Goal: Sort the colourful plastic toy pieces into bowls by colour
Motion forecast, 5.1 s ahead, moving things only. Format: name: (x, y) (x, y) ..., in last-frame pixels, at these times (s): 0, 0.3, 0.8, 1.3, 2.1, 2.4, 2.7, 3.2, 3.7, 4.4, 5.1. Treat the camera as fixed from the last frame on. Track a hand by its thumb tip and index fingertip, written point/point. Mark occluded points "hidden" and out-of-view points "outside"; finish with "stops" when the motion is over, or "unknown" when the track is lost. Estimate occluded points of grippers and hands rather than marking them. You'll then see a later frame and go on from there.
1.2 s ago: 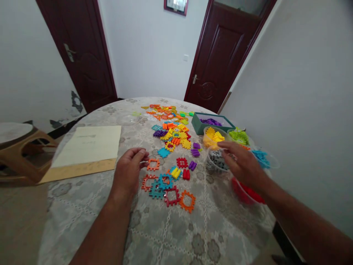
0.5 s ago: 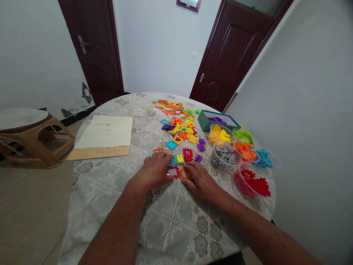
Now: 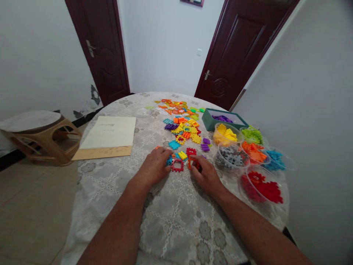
orange square frame piece: (191, 163) (192, 165) (192, 169) (189, 168) (167, 150) (165, 153) (177, 156) (229, 157) (253, 177) (256, 180) (256, 180)
small red ridged piece: hidden hidden hidden hidden hidden (193, 158) (190, 162) (242, 160) (258, 181) hidden hidden
blue square frame piece: (172, 159) (174, 158) (172, 163) (174, 169) (170, 177) stops
left hand: (169, 166)/(174, 155) (171, 165)/(178, 154) (172, 170)/(178, 158) (181, 175)/(183, 164) (166, 148)/(163, 145) (166, 149)/(165, 145) (181, 155)/(179, 150) (177, 150)/(175, 147) (155, 141)/(153, 139) (164, 153)/(166, 147) unknown
right hand: (193, 167)/(189, 157) (195, 163)/(191, 155) (195, 167)/(191, 160) (192, 166)/(189, 162) (193, 161)/(190, 150) (193, 160)/(192, 156) (189, 164)/(188, 159) (231, 164)/(231, 151) (260, 178)/(257, 171) (197, 158)/(191, 150) (194, 157)/(191, 153)

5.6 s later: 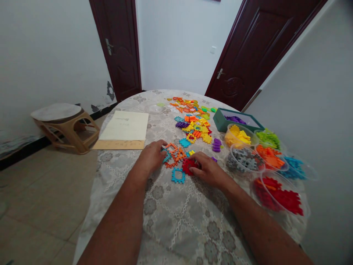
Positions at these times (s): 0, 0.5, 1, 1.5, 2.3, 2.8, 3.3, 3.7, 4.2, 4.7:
red square tile: (189, 165) (191, 165) (196, 162) (192, 166) (210, 153) (293, 187) hidden hidden hidden hidden
red square frame piece: (187, 168) (190, 168) (193, 164) (189, 168) (205, 154) (287, 189) hidden hidden hidden hidden
orange square frame piece: (170, 160) (183, 156) stops
small yellow ridged piece: (191, 153) (191, 153) (191, 153) (191, 153) (191, 153) (191, 153) (191, 153) (191, 153) (196, 157) (205, 153)
blue square tile: (196, 156) (196, 156) (196, 156) (196, 156) (196, 156) (196, 156) (196, 156) (196, 156) (192, 167) (192, 167)
left hand: (164, 152)/(168, 146) (173, 166)/(175, 164) (175, 156)/(176, 158) (172, 146)/(170, 155) (183, 144)/(178, 147) (173, 140)/(169, 142) (166, 138)/(164, 140) (169, 152)/(169, 143) (175, 159)/(176, 154) (173, 158)/(176, 153)
right hand: (192, 168)/(187, 162) (195, 168)/(190, 157) (196, 165)/(195, 162) (192, 167)/(191, 164) (210, 158)/(206, 144) (290, 186)/(283, 174) (288, 185)/(283, 176) (215, 167)/(210, 157) (196, 160)/(193, 152) (204, 157)/(200, 148)

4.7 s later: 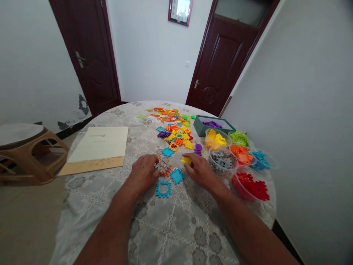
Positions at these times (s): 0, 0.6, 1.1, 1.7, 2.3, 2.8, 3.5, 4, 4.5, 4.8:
small yellow ridged piece: (186, 160) (218, 137) hidden hidden hidden hidden hidden hidden hidden hidden
bunch of purple ridged pieces: (198, 149) (198, 149) (198, 149) (194, 149) (191, 148) (188, 152) (220, 120) (212, 124) stops
lime green triangle piece: hidden hidden hidden hidden hidden hidden (193, 158) (193, 158) (189, 158) (207, 146)
right hand: (186, 165)/(181, 157) (217, 139)/(212, 131) (194, 162)/(193, 157) (195, 148)/(197, 145) (188, 149)/(189, 149) (185, 148)/(186, 149) (218, 118)/(218, 116) (194, 140)/(193, 138) (194, 162)/(191, 159) (212, 152)/(208, 144)

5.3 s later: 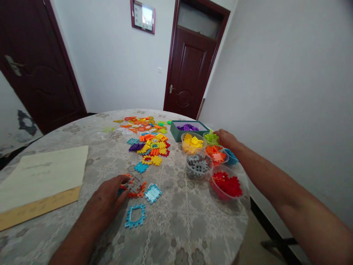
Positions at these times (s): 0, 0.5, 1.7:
grey square frame piece: (133, 183) (133, 184) (195, 154)
left hand: (126, 191)/(128, 181) (129, 191)/(132, 182) (121, 200)/(128, 181)
right hand: (219, 139)/(214, 134) (188, 156)/(186, 153) (195, 154)/(192, 152)

